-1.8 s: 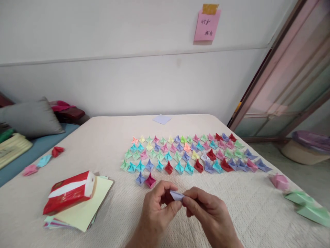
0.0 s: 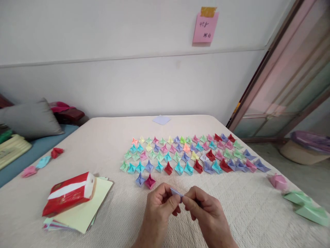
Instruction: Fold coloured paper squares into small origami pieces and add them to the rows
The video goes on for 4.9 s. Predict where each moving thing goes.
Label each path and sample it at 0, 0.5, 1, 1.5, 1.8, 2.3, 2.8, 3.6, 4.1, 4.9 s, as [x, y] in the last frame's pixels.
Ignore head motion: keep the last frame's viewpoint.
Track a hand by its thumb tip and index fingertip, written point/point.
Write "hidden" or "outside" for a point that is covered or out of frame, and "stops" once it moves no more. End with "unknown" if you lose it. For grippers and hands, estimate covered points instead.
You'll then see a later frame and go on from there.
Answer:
left hand: [181, 192]/[178, 198] [178, 190]/[174, 207] [174, 192]/[177, 187] [170, 188]/[173, 192] [172, 188]/[172, 195] [178, 191]/[178, 186] [170, 185]/[174, 185] [164, 181]/[169, 179] [177, 188]/[173, 181] [172, 192]/[173, 180]
right hand: [182, 195]/[188, 210] [180, 193]/[187, 208] [180, 189]/[185, 204] [182, 195]/[180, 194] [178, 200]/[169, 202] [183, 193]/[177, 199] [184, 192]/[183, 202] [192, 185]/[194, 189] [187, 190]/[189, 195] [188, 196]/[183, 185]

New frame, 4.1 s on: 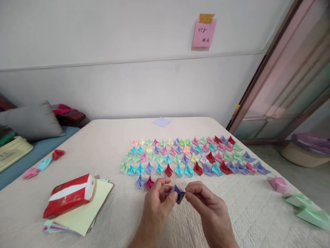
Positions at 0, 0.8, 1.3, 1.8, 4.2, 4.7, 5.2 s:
lavender origami piece: [179, 194] [179, 195] [168, 192] [164, 194] [158, 189] stops
pale yellow paper square: [90, 206] [90, 206] [90, 206] [90, 206] [103, 195] [98, 200] [131, 191]
left hand: [177, 190]/[173, 183] [172, 194]/[172, 182] [162, 188]/[165, 178] [150, 178]/[152, 170] [108, 197]/[107, 182] [103, 179]/[100, 175] [123, 171]/[129, 166]
right hand: [187, 192]/[188, 197] [187, 198]/[183, 187] [180, 195]/[176, 186] [176, 194]/[172, 199] unknown

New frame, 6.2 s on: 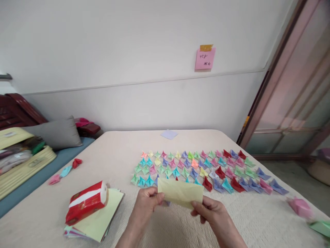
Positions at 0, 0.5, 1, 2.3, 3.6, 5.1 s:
pale yellow paper square: [180, 193] [182, 196] [182, 202] [189, 201] [186, 204] [179, 190]
left hand: [167, 192]/[162, 203] [165, 188]/[155, 180] [173, 200]/[172, 192] [181, 205]/[178, 210] [182, 211]/[183, 207] [178, 205]/[179, 192]
right hand: [190, 199]/[189, 205] [196, 202]/[201, 180] [202, 193]/[195, 185] [191, 201]/[194, 185] [193, 205]/[192, 208] [191, 211]/[188, 213]

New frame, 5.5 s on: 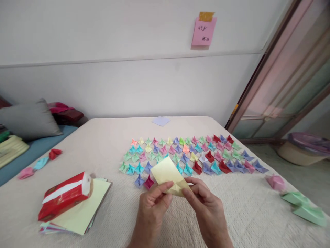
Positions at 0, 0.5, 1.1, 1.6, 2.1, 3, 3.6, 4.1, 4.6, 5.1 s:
pale yellow paper square: [170, 176] [169, 178] [173, 181] [182, 202] [173, 190] [176, 188] [175, 194] [174, 199] stops
left hand: [172, 193]/[172, 183] [171, 192]/[172, 184] [170, 188]/[171, 192] [166, 193]/[174, 193] [167, 193]/[172, 190] [173, 197]/[168, 189] [176, 200]/[171, 181] [175, 198]/[174, 195] [174, 198]/[174, 201] [173, 197]/[173, 196]
right hand: [184, 187]/[186, 199] [181, 188]/[189, 197] [173, 196]/[173, 194] [188, 206]/[191, 185] [185, 207]/[178, 208] [184, 193]/[191, 195] [193, 198]/[191, 196] [198, 200]/[193, 201] [197, 199]/[192, 203] [197, 201]/[191, 206]

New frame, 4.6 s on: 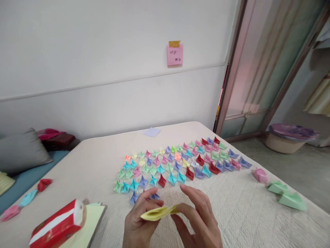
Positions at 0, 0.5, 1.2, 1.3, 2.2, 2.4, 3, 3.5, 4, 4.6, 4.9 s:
pale yellow paper square: [160, 212] [161, 210] [164, 206] [165, 206] [166, 212] [165, 210] [165, 205] [164, 207] [167, 205] stops
left hand: [163, 210]/[163, 213] [162, 209]/[162, 208] [164, 211]/[166, 210] [167, 216]/[169, 215] [162, 211]/[163, 210] [160, 205]/[164, 205] [157, 204]/[159, 203] [156, 208]/[158, 207] [166, 212]/[156, 191] [163, 212]/[158, 193] [161, 212]/[162, 209]
right hand: [181, 207]/[176, 211] [181, 208]/[175, 214] [173, 210]/[169, 214] [171, 210]/[171, 218] [172, 208]/[174, 217] [174, 203]/[172, 209] [175, 202]/[176, 207] [172, 206]/[177, 215] [171, 206]/[175, 192] [171, 206]/[171, 190] [172, 206]/[172, 189]

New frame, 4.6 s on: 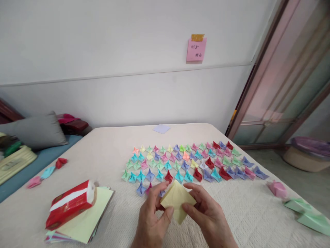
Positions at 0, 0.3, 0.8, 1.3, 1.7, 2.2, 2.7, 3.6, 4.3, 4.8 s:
pale yellow paper square: [178, 200] [179, 200] [179, 203] [178, 208] [178, 209] [178, 208] [178, 208] [177, 205] [178, 203] [177, 198]
left hand: [173, 206]/[169, 187] [171, 205]/[173, 202] [170, 205]/[175, 210] [177, 210]/[177, 207] [171, 204]/[176, 205] [170, 209]/[177, 219] [175, 210]/[173, 201] [170, 207]/[175, 217] [167, 211]/[175, 221] [175, 213]/[169, 213]
right hand: [182, 201]/[183, 186] [183, 201]/[184, 186] [184, 208]/[182, 204] [179, 208]/[180, 218] [182, 204]/[177, 204] [185, 208]/[181, 206] [184, 215]/[179, 214] [184, 212]/[180, 214] [188, 217]/[179, 218] [185, 211]/[178, 215]

